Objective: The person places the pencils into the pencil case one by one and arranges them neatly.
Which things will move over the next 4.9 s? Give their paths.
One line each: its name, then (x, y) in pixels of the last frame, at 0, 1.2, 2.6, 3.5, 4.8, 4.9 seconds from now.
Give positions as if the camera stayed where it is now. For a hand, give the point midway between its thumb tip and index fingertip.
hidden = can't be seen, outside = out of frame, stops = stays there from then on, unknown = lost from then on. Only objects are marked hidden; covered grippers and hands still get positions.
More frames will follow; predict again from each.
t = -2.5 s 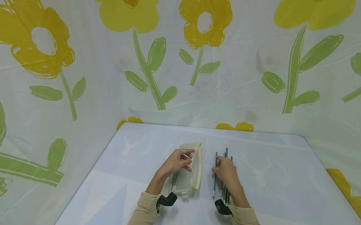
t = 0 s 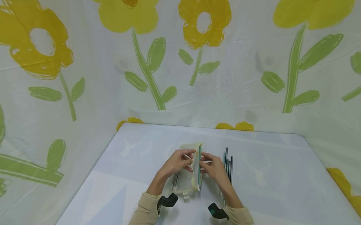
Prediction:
right hand: (199, 158) (198, 157) (232, 163) (234, 166) (233, 164) (233, 164)

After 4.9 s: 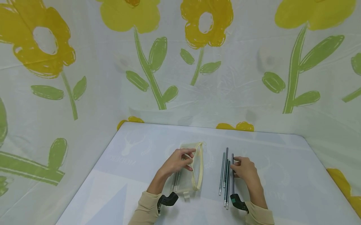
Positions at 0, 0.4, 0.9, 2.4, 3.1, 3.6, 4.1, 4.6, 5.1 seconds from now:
dark striped pencil: (233, 176) (230, 175) (217, 174) (200, 169) hidden hidden hidden hidden hidden
right hand: (233, 163) (231, 162) (216, 160) (201, 154) (200, 155) (209, 156) (221, 163) (220, 168) (220, 168)

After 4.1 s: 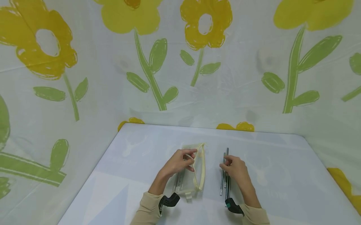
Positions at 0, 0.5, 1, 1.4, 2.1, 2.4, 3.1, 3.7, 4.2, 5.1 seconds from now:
gray-teal pencil: (223, 174) (223, 174) (222, 174) (220, 173) (220, 173) (218, 173) (208, 169) (205, 168) (203, 168) (198, 172)
right hand: (222, 163) (221, 168) (220, 168) (219, 168) (219, 167) (216, 164) (207, 160) (204, 159) stops

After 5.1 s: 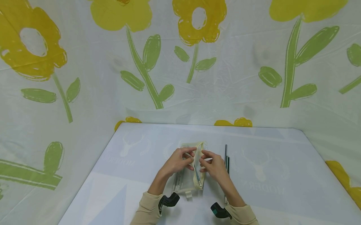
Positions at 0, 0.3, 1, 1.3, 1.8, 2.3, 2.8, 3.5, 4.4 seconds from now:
black pencil: hidden hidden hidden (228, 180) (228, 180) (228, 180) (228, 179) (230, 176) (228, 172)
right hand: (199, 157) (195, 162) (211, 161) (225, 161) (229, 165) (228, 165) (227, 164) (229, 161) (228, 156)

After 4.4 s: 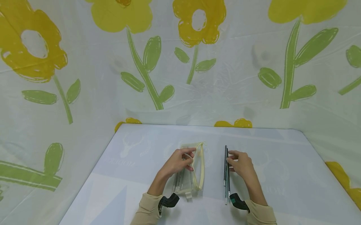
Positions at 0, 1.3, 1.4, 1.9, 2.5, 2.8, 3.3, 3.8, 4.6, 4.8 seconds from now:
black pencil: (228, 173) (210, 172) (209, 172) (205, 171) (204, 170) (200, 172) hidden hidden hidden hidden
left hand: (193, 155) (196, 157) (196, 157) (199, 158) (200, 158) (199, 158) (198, 157) stops
right hand: (228, 157) (208, 155) (207, 155) (205, 155) (204, 154) (205, 154) (219, 157) (226, 166) stops

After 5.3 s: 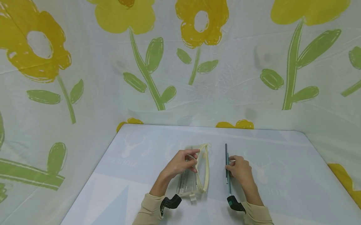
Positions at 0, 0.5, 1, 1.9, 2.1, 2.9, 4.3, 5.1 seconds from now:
teal pencil: (229, 178) (227, 174) (220, 170) (209, 171) (208, 171) (204, 171) hidden hidden
right hand: (228, 164) (227, 162) (220, 157) (208, 158) (207, 159) (205, 157) (216, 158) (226, 160)

